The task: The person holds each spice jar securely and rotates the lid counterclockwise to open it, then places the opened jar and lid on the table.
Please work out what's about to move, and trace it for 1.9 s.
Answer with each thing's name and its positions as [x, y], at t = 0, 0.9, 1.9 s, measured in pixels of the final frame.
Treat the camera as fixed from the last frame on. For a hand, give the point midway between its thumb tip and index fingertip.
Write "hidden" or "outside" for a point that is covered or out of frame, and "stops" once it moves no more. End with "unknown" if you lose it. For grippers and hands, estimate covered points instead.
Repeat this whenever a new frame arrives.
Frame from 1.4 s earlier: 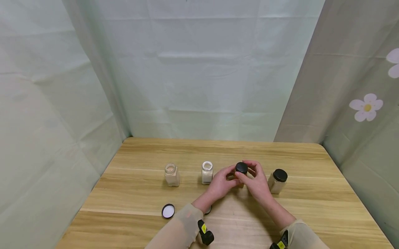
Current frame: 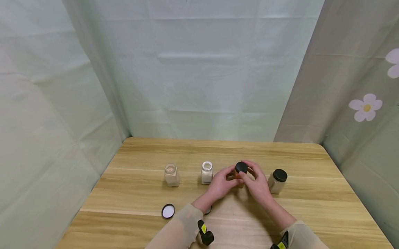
black jar lid: [241, 167] [247, 164] [255, 179]
right hand: [234, 167] [240, 164] [246, 178]

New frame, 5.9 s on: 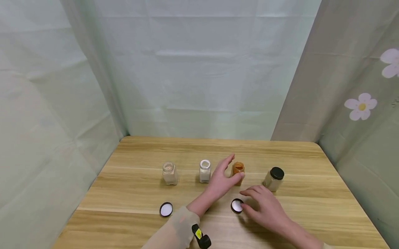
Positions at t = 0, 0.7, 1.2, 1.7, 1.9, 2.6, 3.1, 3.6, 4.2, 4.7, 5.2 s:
left hand: [233, 163] [252, 169] [268, 177] [266, 175] [267, 174] [269, 177] stops
right hand: [235, 200] [268, 176] [275, 167] [272, 170] [270, 171] stops

